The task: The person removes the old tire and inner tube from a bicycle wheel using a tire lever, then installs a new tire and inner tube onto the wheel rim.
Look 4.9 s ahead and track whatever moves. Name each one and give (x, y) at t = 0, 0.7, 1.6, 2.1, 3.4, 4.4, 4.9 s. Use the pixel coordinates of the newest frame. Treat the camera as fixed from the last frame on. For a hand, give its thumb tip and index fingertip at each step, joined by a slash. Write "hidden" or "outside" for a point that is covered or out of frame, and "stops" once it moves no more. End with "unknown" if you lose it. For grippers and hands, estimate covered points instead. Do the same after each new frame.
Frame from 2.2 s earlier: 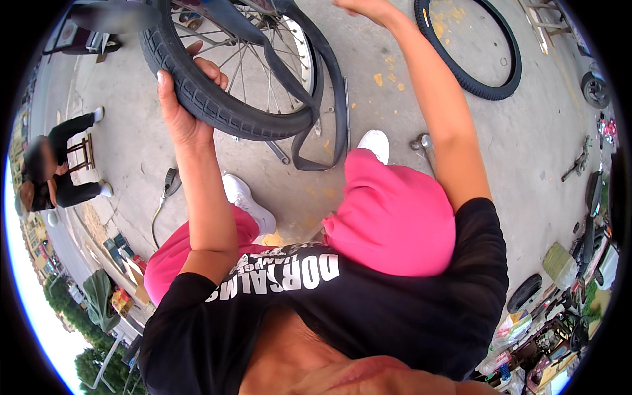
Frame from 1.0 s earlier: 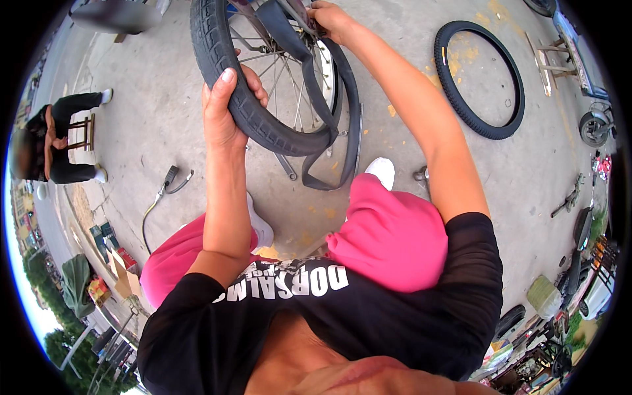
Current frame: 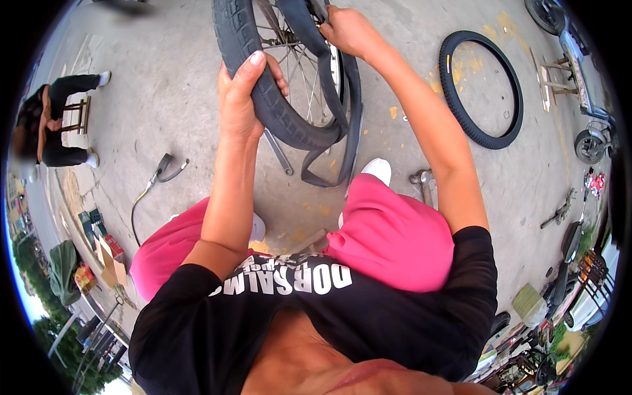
silver spoked bicycle wheel rim: (288, 54) (295, 54) (296, 58) (302, 49) (301, 73) (282, 161) (238, 192)
worn gray-black tire: (276, 67) (279, 68) (284, 72) (284, 57) (287, 76) (274, 169) (226, 198)
black rubber inner tube: (331, 89) (334, 91) (333, 95) (338, 87) (344, 95) (390, 130) (438, 150)
left hand: (259, 55)/(265, 44) (261, 64)/(269, 49) (261, 61)/(276, 50) (253, 43)/(268, 47) (193, 66)/(222, 57) (243, 205)/(231, 172) (178, 245)/(171, 208)
right hand: (327, 24)/(332, 18) (341, 10)/(346, 8) (339, 48)/(336, 48) (272, 124)/(290, 83) (283, 189)/(287, 143) (437, 98)/(426, 97) unknown

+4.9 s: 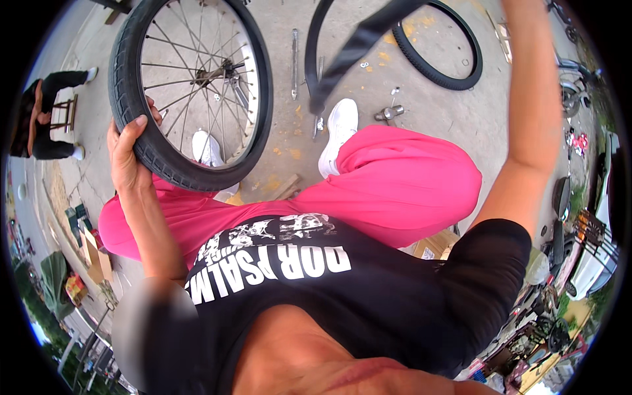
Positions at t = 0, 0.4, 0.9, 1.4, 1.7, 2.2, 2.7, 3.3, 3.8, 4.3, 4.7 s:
silver spoked bicycle wheel rim: (200, 79) (216, 83) (213, 84) (223, 82) (234, 90) (218, 79) (226, 74) (236, 74) (239, 72) (240, 76) (241, 80)
worn gray-black tire: (191, 84) (207, 87) (207, 85) (232, 82) (249, 83) (229, 74) (239, 68) (247, 68) (251, 68) (248, 75) (247, 78)
black rubber inner tube: (389, 74) (422, 89) (452, 106) (394, 102) stops
left hand: (144, 116)/(146, 98) (166, 93)/(167, 84) (168, 81)/(170, 78) (190, 43)/(210, 31) (210, 41)/(214, 32) (208, 29)/(218, 25) (223, 27)/(229, 24) (236, 11)/(244, 8) (241, 28)/(248, 23) (227, 26)/(234, 27) (226, 28)/(234, 31)

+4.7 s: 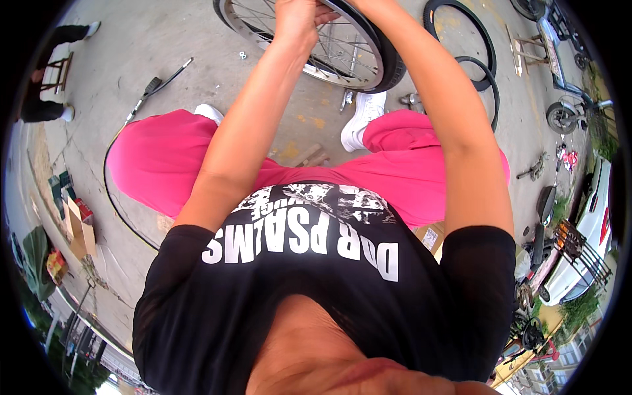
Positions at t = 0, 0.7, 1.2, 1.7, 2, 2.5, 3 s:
silver spoked bicycle wheel rim: (318, 34) (303, 47) (290, 46) (263, 60) (280, 73) (244, 59) (284, 57)
worn gray-black tire: (326, 34) (305, 45) (346, 59) (310, 72) (336, 76) (369, 54) (446, 63)
left hand: outside outside (242, 7)/(254, 7) (242, 14)/(245, 20) (253, 16)/(250, 26) (235, 17)/(235, 32) (323, 94)/(311, 85)
right hand: outside outside outside (271, 6)/(269, 8) (331, 2)/outside outside outside

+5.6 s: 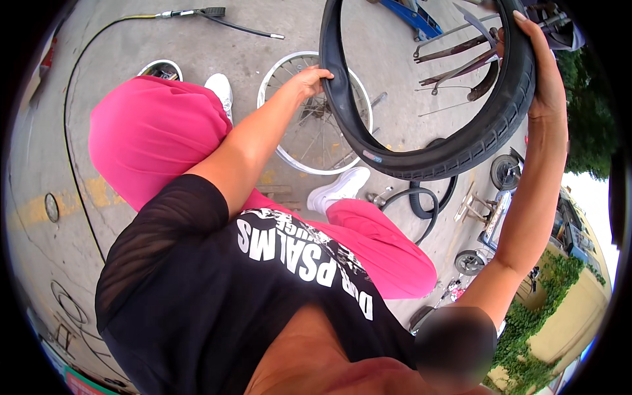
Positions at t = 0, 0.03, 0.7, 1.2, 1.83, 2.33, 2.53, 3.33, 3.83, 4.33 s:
worn gray-black tire: (428, 74) (427, 76) (432, 75) (435, 78) (449, 92) (508, 177) (483, 231) (442, 290) stops
black rubber inner tube: (409, 215) (409, 215) (409, 215) (409, 215) (409, 215) (409, 215) (409, 215) (409, 215) (409, 215) (436, 223)
new black knobby tire with orange label: (433, 180) (433, 180) (433, 180) (433, 180) (433, 180) (433, 180) (433, 180) (433, 180) (442, 191) (476, 205)
left hand: (333, 75)/(335, 69) (333, 75)/(336, 69) (338, 77)/(339, 68) (345, 82)/(346, 74) (352, 68)/(351, 65) (311, 56)/(315, 66) (296, 57)/(302, 67) (295, 46)/(301, 57) (296, 59)/(296, 66) (306, 119)/(300, 114)
right hand: (520, 17)/(502, 16) (521, 18)/(504, 17) (524, 0)/(510, 9) (523, 4)/(508, 9) (553, 47)/(537, 42) (568, 174)/(569, 151) unknown

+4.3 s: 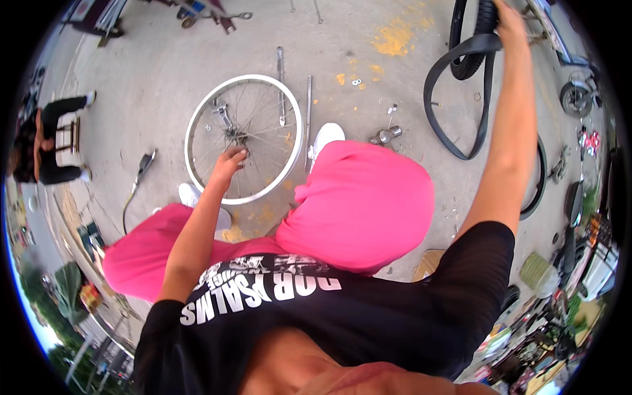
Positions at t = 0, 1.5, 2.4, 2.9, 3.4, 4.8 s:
silver spoked bicycle wheel rim: (243, 138) (241, 136) (166, 123) (174, 131) (162, 130) (197, 145)
black rubber inner tube: (460, 96) (359, 72) stops
new black knobby tire with orange label: (472, 35) (404, 37) (304, 65) (260, 109) (258, 91) (279, 115)
left hand: (242, 151)/(242, 148) (290, 166)/(285, 143) (141, 104)/(149, 104) (142, 105)/(151, 107) (129, 103)/(137, 106) (161, 90)/(172, 87)
right hand: outside outside outside (211, 49)/(202, 81) (164, 93)/(198, 94) (198, 84)/(209, 101)

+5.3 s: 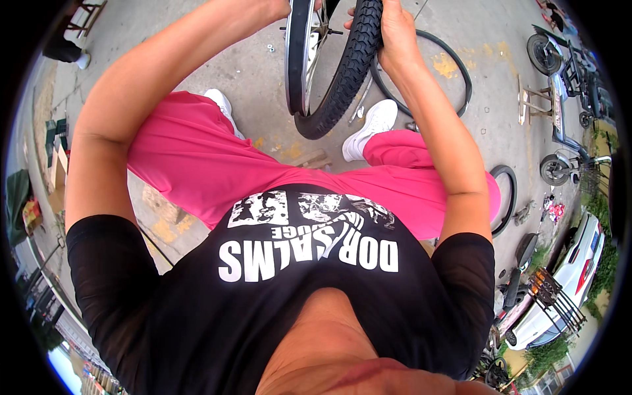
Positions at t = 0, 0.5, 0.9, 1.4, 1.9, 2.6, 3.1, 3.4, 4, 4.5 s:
silver spoked bicycle wheel rim: (308, 44) (308, 49) (309, 57) (322, 66) (319, 62) (328, 61) (329, 43) (344, 55) (327, 37) (332, 33)
new black knobby tire with orange label: (344, 61) (344, 64) (338, 68) (344, 67) (342, 64) (344, 59) (338, 50) (367, 65) (351, 42) (356, 35)
left hand: outside outside outside outside/(342, 6) outside (349, 3)/(345, 2) (344, 10)/(336, 8) (335, 7)/(344, 20) outside (337, 23)/(343, 37)
right hand: outside outside outside/(352, 1) outside/(362, 4) (379, 9)/(351, 12) (364, 14)/(360, 36) (375, 2)/(350, 26) outside (365, 24)/(346, 19) outside

